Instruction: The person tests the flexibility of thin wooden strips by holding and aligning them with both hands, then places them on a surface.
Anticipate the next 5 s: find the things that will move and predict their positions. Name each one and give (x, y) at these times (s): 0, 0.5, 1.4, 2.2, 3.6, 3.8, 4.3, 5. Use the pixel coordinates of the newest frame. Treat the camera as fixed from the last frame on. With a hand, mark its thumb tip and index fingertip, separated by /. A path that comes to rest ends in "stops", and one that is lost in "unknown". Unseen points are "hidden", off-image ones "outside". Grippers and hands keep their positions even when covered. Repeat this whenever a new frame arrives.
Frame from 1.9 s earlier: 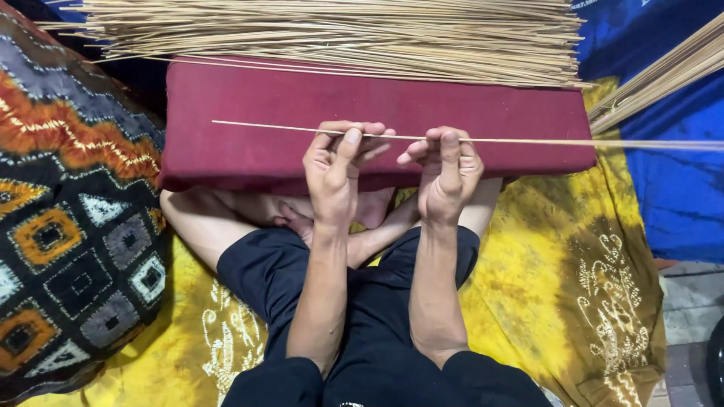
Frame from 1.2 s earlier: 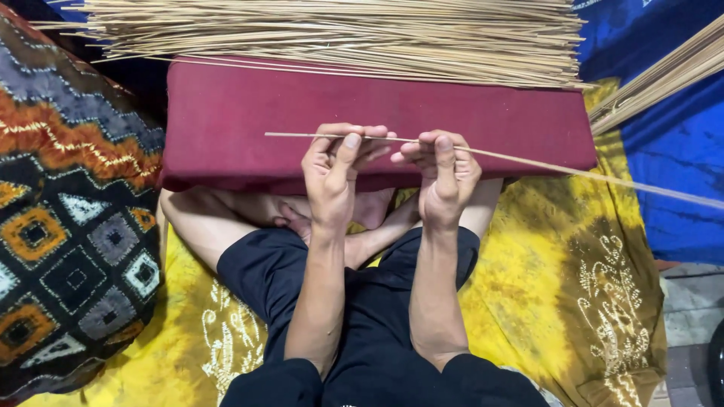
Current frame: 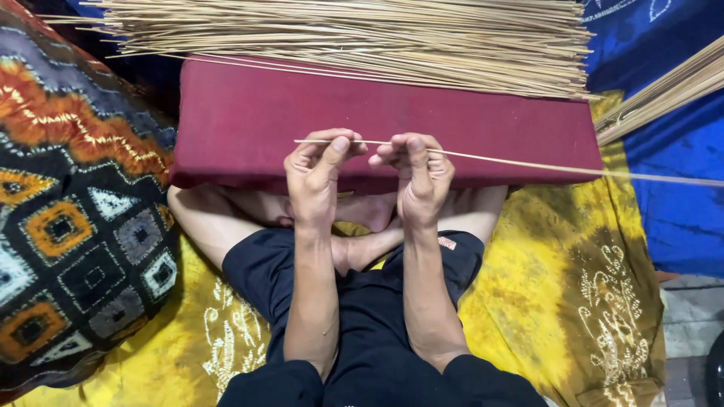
thin wooden strip: (588, 171) (575, 147) (510, 142) (422, 142) (387, 139) (364, 137) (341, 139) (311, 141)
left hand: (341, 140)/(347, 136) (315, 134)/(332, 129) (305, 131)/(321, 128) (313, 133)/(329, 131) (339, 134)/(344, 130) (329, 135)/(333, 130) (353, 133)/(360, 130) (349, 137)/(354, 129)
right hand: (419, 141)/(399, 141) (410, 139)/(390, 140) (465, 139)/(440, 137) (465, 142)/(441, 142) (466, 142)/(439, 137) (472, 142)/(451, 140) (479, 147)/(457, 144) (508, 146)/(484, 145)

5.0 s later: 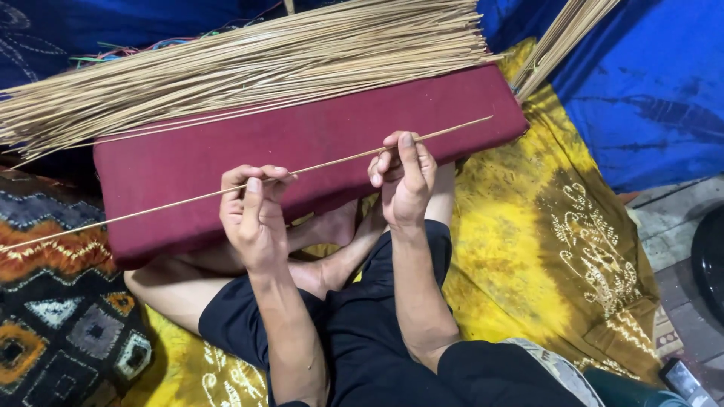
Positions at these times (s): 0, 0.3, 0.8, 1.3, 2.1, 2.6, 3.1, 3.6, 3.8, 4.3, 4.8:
thin wooden strip: (213, 194) (207, 204) (195, 202) (210, 194) (231, 183) (267, 181) (313, 174) (303, 176) (318, 169) (323, 169) (331, 168)
left hand: (251, 179)/(254, 169) (277, 179)/(285, 174) (263, 180)/(271, 175) (286, 179)/(296, 175) (255, 178)/(269, 171) (286, 175)/(301, 174) (280, 177)/(294, 175) (261, 177)/(279, 173) (264, 175)/(281, 173) (266, 177)/(282, 171) (261, 179)/(273, 172)
right hand: (410, 137)/(388, 143) (424, 138)/(390, 145) (462, 131)/(422, 144) (455, 131)/(419, 148) (424, 133)/(391, 149) (391, 145)/(362, 160) (385, 142)/(358, 162) (398, 140)/(368, 157) (390, 139)/(362, 157) (389, 138)/(363, 154) (372, 145)/(351, 157)

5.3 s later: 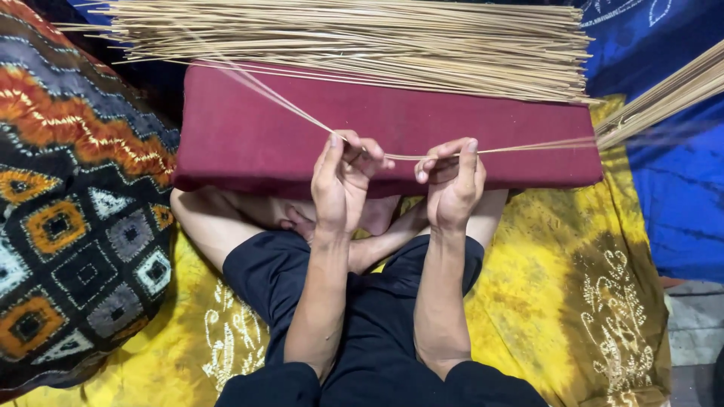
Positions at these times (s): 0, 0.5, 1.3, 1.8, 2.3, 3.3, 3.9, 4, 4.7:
thin wooden strip: (424, 157) (447, 146) (466, 146) (485, 137) (510, 145) (493, 123) (477, 126) (474, 132) (442, 145)
left hand: (331, 139)/(355, 142) (286, 135)/(304, 116) (328, 132)/(359, 141) (288, 129)/(315, 128) (304, 129)/(340, 118) (264, 130)/(287, 126) (276, 128)/(320, 142) (274, 129)/(317, 135) (272, 127)/(329, 140)
right hand: (480, 142)/(445, 151) (500, 143)/(471, 143) (461, 134)/(428, 147) (484, 136)/(453, 134) (447, 140)/(437, 128) (474, 136)/(471, 124) (464, 138)/(459, 126) (469, 137)/(466, 124) (480, 139)/(470, 129)

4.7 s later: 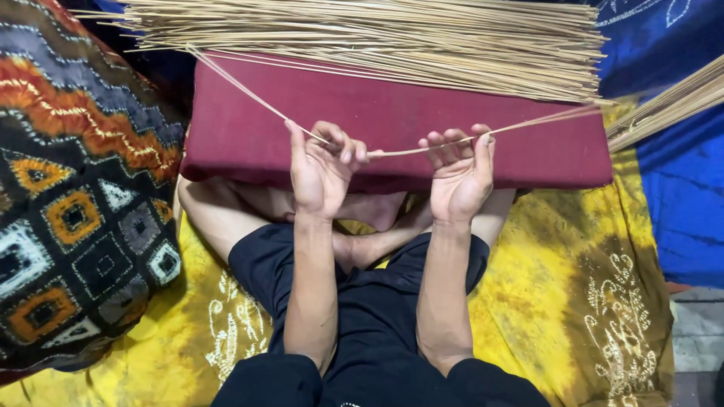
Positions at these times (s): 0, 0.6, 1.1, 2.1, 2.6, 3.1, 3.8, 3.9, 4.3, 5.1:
thin wooden strip: (452, 144) (409, 161) (411, 138) (342, 133) (337, 137) (334, 140) (324, 139) (318, 138) (311, 141) (329, 120)
left hand: (283, 123)/(339, 136) (279, 124)/(341, 153) (290, 126)/(337, 120) (340, 131)/(353, 109) (313, 128)/(324, 110) (342, 135)/(339, 111) (348, 136)/(341, 115) (343, 133)/(333, 111) (348, 134)/(345, 121) (365, 134)/(382, 147)
right hand: (491, 139)/(481, 129) (490, 139)/(474, 133) (483, 138)/(469, 131) (480, 141)/(467, 133) (485, 141)/(472, 130) (487, 141)/(471, 132) (497, 145)/(477, 138) (502, 146)/(485, 133) (526, 149)/(517, 135) (564, 163)/(549, 152)

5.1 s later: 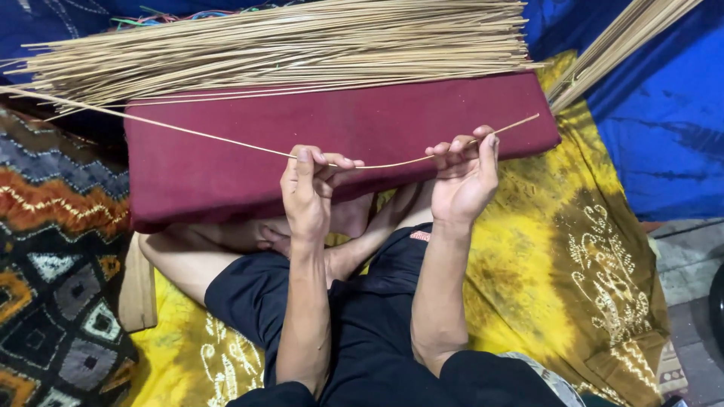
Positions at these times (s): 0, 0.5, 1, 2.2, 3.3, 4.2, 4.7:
thin wooden strip: (258, 148) (264, 162) (270, 162) (265, 167) (300, 155) (352, 149) (371, 135)
left hand: (297, 154)/(318, 163) (300, 151)/(321, 156) (282, 152)/(304, 157) (282, 155)/(304, 164) (282, 154)/(304, 149) (270, 148)/(295, 145) (282, 146)/(306, 136)
right hand: (498, 138)/(483, 131) (484, 135)/(472, 123) (466, 138)/(456, 124) (434, 139)/(436, 113) (435, 137)/(425, 117) (404, 125)/(385, 113) (401, 125)/(382, 109)

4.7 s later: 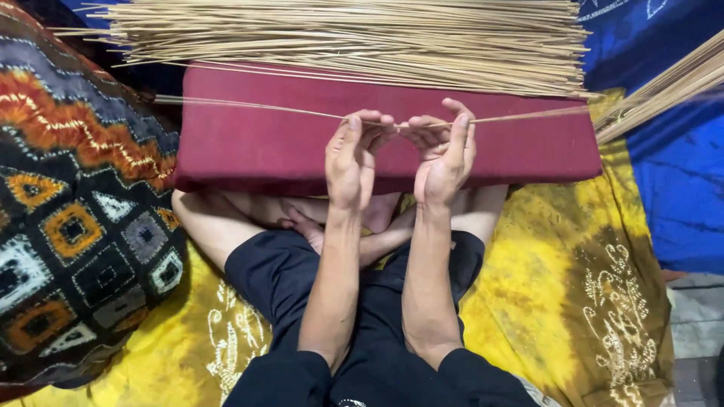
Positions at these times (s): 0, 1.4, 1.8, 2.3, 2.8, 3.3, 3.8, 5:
thin wooden strip: (439, 124) (496, 136) (496, 128) (495, 123) (468, 117) (395, 117) (339, 126) (333, 122)
left hand: (352, 119)/(377, 114) (310, 112)/(336, 108) (298, 112)/(324, 110) (297, 112)/(320, 107) (247, 123)/(265, 110) (272, 117)/(277, 107) (284, 120)/(283, 104) (311, 117)/(318, 107)
right hand: (470, 120)/(453, 101) (481, 125)/(462, 107) (482, 122)/(461, 107) (481, 119)/(457, 107) (488, 119)/(481, 103) (507, 122)/(497, 115) (508, 124)/(503, 114) (495, 124)/(505, 116)

